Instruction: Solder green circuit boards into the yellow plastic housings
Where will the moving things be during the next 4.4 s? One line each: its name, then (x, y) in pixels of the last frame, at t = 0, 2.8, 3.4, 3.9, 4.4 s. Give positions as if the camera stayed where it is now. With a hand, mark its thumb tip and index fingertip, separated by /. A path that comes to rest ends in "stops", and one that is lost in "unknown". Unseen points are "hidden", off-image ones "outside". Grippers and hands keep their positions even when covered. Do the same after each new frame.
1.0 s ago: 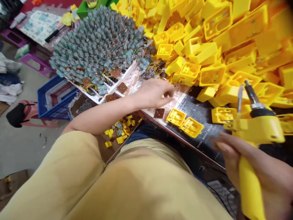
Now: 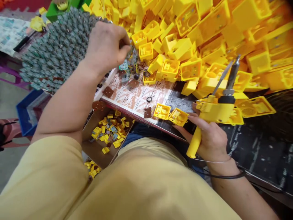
yellow soldering gun: (216, 112) (230, 147) (227, 145) (225, 143) hidden
left hand: (129, 40)/(130, 38) (169, 109)/(171, 110) (169, 108)/(171, 109) (169, 108)/(169, 110) (173, 108)/(169, 110)
right hand: (177, 123)/(188, 116) (220, 164)/(229, 157) unknown

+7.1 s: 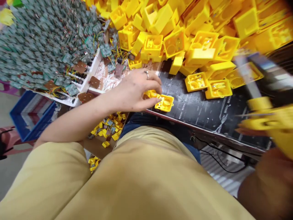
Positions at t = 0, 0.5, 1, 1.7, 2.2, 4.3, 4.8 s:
yellow soldering gun: hidden hidden (268, 72) (206, 85) (189, 82) hidden (189, 109)
yellow plastic housing: (151, 95) (135, 107) hidden hidden hidden hidden hidden
yellow plastic housing: (164, 103) (146, 108) hidden hidden hidden hidden hidden
yellow plastic housing: (196, 82) (196, 82) (197, 82) (162, 98) (143, 90) (152, 95) (152, 95)
yellow plastic housing: (218, 89) (218, 89) (221, 87) (175, 101) (162, 98) (166, 99) (166, 99)
left hand: (157, 97)/(157, 95) (144, 111)/(154, 94) (187, 93)/(191, 89) (162, 102)/(168, 83) (142, 95)/(139, 96) (142, 93)/(144, 94) (141, 95)/(144, 96)

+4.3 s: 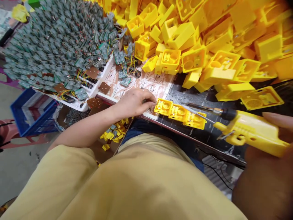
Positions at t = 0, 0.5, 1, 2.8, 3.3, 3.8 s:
yellow soldering gun: hidden (206, 130) (198, 132) hidden hidden (191, 123)

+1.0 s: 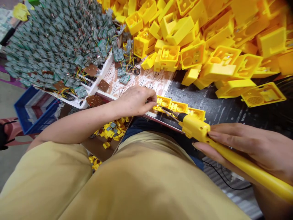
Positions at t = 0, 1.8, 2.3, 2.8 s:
yellow soldering gun: (196, 128) hidden hidden (189, 119)

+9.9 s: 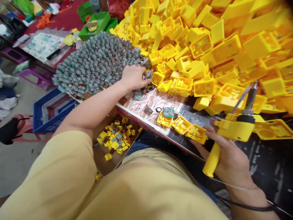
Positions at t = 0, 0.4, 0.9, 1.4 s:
tangle of wired green circuit boards: (146, 76) (144, 65) (152, 51) (144, 68)
left hand: (149, 75)/(143, 75) (145, 33)/(139, 41) (171, 10)/(152, 34) (165, 23)/(141, 38)

